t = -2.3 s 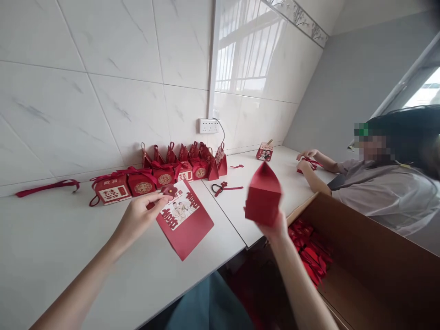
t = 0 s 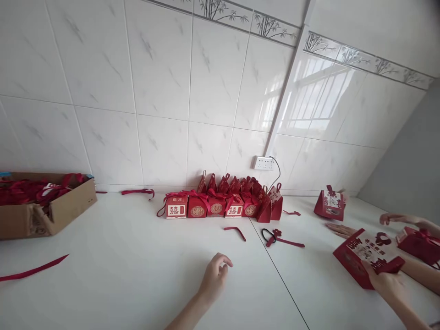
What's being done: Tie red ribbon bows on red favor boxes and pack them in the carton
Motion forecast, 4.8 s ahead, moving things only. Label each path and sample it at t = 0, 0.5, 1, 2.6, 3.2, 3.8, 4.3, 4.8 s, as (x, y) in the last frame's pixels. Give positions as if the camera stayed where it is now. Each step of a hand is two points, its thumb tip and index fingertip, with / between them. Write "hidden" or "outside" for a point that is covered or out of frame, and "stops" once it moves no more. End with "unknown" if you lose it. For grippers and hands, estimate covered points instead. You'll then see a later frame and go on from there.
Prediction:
red triangular box with gold strap: hidden hidden (207, 178) (274, 222) (255, 207) (242, 217) (231, 225) (231, 225)
red triangular box with gold lettering: hidden hidden hidden (234, 254) (210, 227) (228, 242) (268, 198) (223, 170)
left hand: (227, 266)/(232, 269) (227, 271)/(231, 277) (227, 271)/(231, 277) (227, 284)/(226, 268) (188, 243)/(194, 229) (212, 247)/(225, 249) (236, 270)/(238, 261) (223, 263)/(225, 267)

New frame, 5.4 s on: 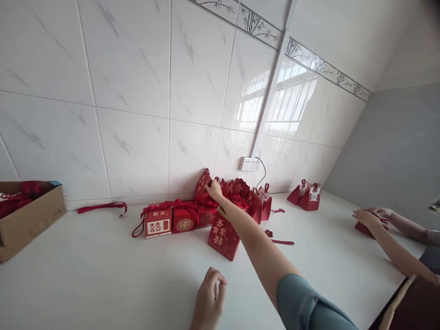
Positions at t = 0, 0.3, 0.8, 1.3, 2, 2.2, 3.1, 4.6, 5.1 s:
red triangular box with gold strap: (224, 237) (224, 237) (218, 231) (188, 181) (188, 195) (190, 191) stops
red triangular box with gold lettering: hidden hidden hidden hidden hidden hidden (263, 161) (317, 303) outside
left hand: (223, 284)/(223, 291) (221, 284)/(223, 289) (223, 285)/(222, 285) (220, 286)/(222, 289) (220, 288)/(221, 290) (221, 288)/(222, 289) (220, 281)/(218, 284) outside/(285, 277) outside
right hand: (205, 186)/(207, 183) (207, 193)/(211, 196) (232, 230)/(234, 228) (194, 185)/(198, 182) (191, 189)/(196, 184) (223, 177)/(226, 173) (281, 167)/(276, 173) unknown

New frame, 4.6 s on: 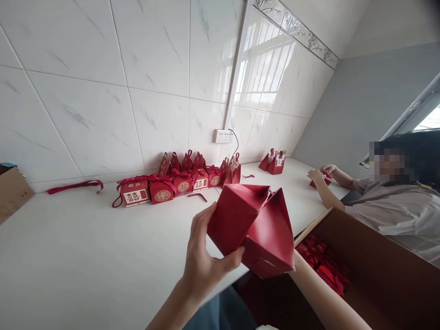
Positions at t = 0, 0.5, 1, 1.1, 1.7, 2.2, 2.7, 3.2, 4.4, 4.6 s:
red triangular box with gold lettering: (235, 216) (285, 241) (267, 214) (254, 202) (229, 194) (202, 201) (214, 217) (218, 213) (270, 232) (272, 238)
red triangular box with gold lettering: hidden hidden (289, 242) (279, 245) (298, 258) (265, 207) (224, 145) (209, 164) (210, 161) (210, 161)
left hand: (235, 243)/(216, 205) (269, 256)/(267, 218) (250, 243)/(247, 236) (249, 236)/(223, 210) (215, 207)/(238, 206) (197, 216)/(202, 210) (207, 230)/(196, 223) (212, 230)/(203, 218) (253, 236)/(284, 261) (255, 244)/(285, 267)

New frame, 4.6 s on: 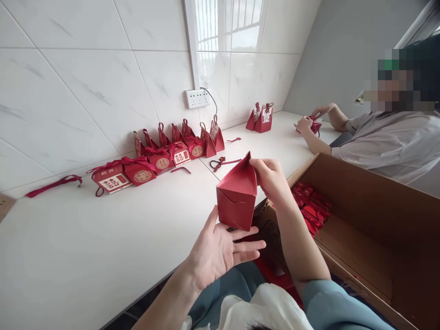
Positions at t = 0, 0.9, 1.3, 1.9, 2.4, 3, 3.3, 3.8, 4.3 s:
red triangular box with gold lettering: (237, 194) (223, 186) (208, 112) (195, 123) (194, 132) stops
black hair tie: (215, 165) (215, 165) (215, 165) (215, 165) (215, 165) (215, 165) (213, 166) (221, 157) (223, 155)
left hand: (219, 203)/(251, 217) (208, 191)/(205, 187) (203, 192)/(203, 198) (207, 198)/(205, 201) (207, 200)/(206, 202) (206, 197)/(206, 200) stops
right hand: (248, 162)/(258, 176) (232, 168)/(235, 169) (220, 107)/(223, 110) (195, 118)/(198, 117) (192, 130)/(196, 129) (209, 138)/(211, 142) (216, 163)/(218, 163) (225, 153)/(226, 155) (226, 150)/(230, 153)

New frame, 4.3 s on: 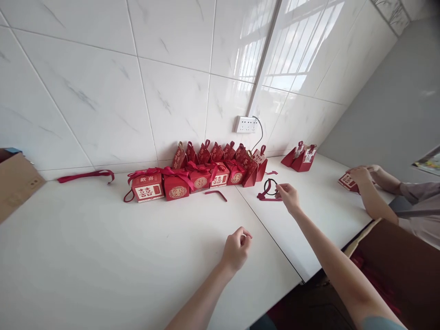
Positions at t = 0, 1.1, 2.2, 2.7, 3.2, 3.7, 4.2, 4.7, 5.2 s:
black hair tie: (271, 188) (213, 217) stops
short red strap: (217, 192) (217, 193) (226, 199) (211, 200) (196, 200) (186, 199) stops
red strap with flower tab: (268, 197) (268, 197) (268, 197) (268, 197) (268, 197) (264, 192) (263, 195) (261, 195) (182, 200)
left hand: (250, 237)/(250, 240) (252, 245)/(256, 246) (251, 241)/(254, 244) (250, 246)/(247, 249) unknown
right hand: (274, 183)/(277, 187) (219, 198)/(222, 196) (225, 197)/(229, 202) (205, 187)/(204, 189) (208, 206)/(208, 208) (273, 201)/(263, 192) (260, 199)/(261, 194) (259, 198)/(261, 196) (194, 200)/(195, 199)

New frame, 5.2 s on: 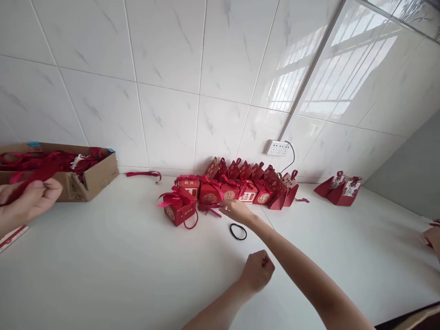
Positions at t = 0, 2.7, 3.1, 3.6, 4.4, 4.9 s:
red favor box with ribbon bow: (180, 207) (180, 207) (180, 207) (181, 207) (260, 285) (268, 288)
right hand: (223, 209)/(223, 209) (233, 276)/(241, 282) (267, 315)/outside (258, 322)/outside (300, 301)/(287, 294) (287, 316)/outside

